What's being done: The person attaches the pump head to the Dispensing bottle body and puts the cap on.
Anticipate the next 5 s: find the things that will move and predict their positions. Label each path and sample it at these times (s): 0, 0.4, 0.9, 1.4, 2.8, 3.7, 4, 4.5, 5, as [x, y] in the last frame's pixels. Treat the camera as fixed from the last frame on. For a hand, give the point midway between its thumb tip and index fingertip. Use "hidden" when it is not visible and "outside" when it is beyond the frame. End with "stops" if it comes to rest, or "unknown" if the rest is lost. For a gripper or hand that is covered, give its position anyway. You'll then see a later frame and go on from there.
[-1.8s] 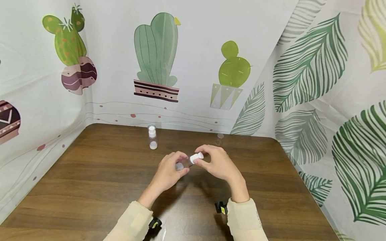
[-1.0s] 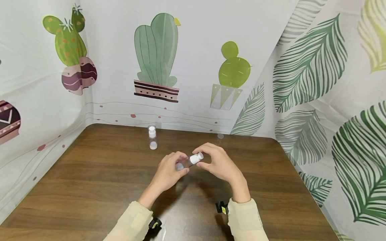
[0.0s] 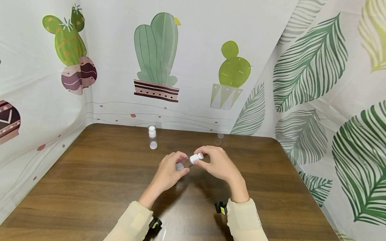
right hand: [196, 160] [196, 160] [196, 159] [197, 160] [197, 160] [197, 160] [197, 160] [201, 158] [217, 142]

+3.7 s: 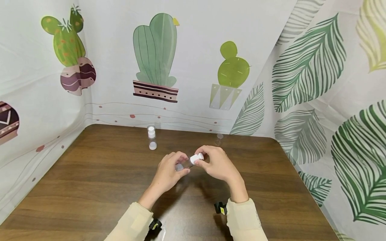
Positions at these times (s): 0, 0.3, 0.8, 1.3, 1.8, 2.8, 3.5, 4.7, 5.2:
white pump head: [196, 159] [196, 158] [194, 156] [195, 156] [195, 156] [195, 156] [195, 156] [191, 152] [190, 152]
clear plastic cap: [220, 139] [220, 139] [220, 139] [220, 139] [220, 139] [219, 137] [219, 136] [204, 135] [201, 139]
left hand: [190, 167] [190, 166] [188, 164] [188, 165] [188, 164] [188, 164] [188, 164] [185, 161] [184, 160]
right hand: [196, 161] [196, 161] [201, 158] [217, 142] [220, 135] [218, 136] [219, 137] [207, 132] [205, 137]

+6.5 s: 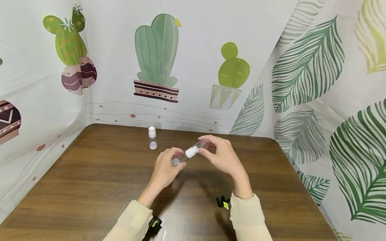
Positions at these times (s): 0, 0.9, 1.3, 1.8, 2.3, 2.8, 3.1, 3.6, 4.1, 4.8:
clear plastic cap: [198, 147] [196, 149] [195, 151] [193, 151] [193, 152] [193, 152] [194, 152] [193, 152] [195, 153] [193, 149]
right hand: [200, 146] [197, 149] [196, 150] [195, 150] [195, 151] [195, 152] [196, 152] [195, 152] [196, 152] [200, 149]

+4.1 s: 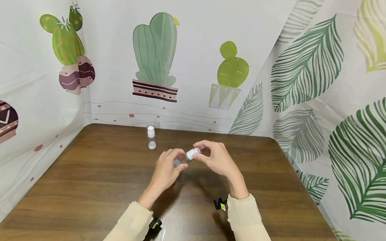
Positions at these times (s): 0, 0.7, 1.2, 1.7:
clear dispensing bottle body: [182, 159] [181, 158] [179, 149] [177, 142]
white pump head: [192, 153] [191, 150] [185, 140] [180, 133]
clear plastic cap: [194, 153] [193, 149] [187, 139] [181, 132]
left hand: [187, 162] [186, 159] [183, 150] [180, 143]
right hand: [195, 152] [199, 149] [207, 145] [214, 148]

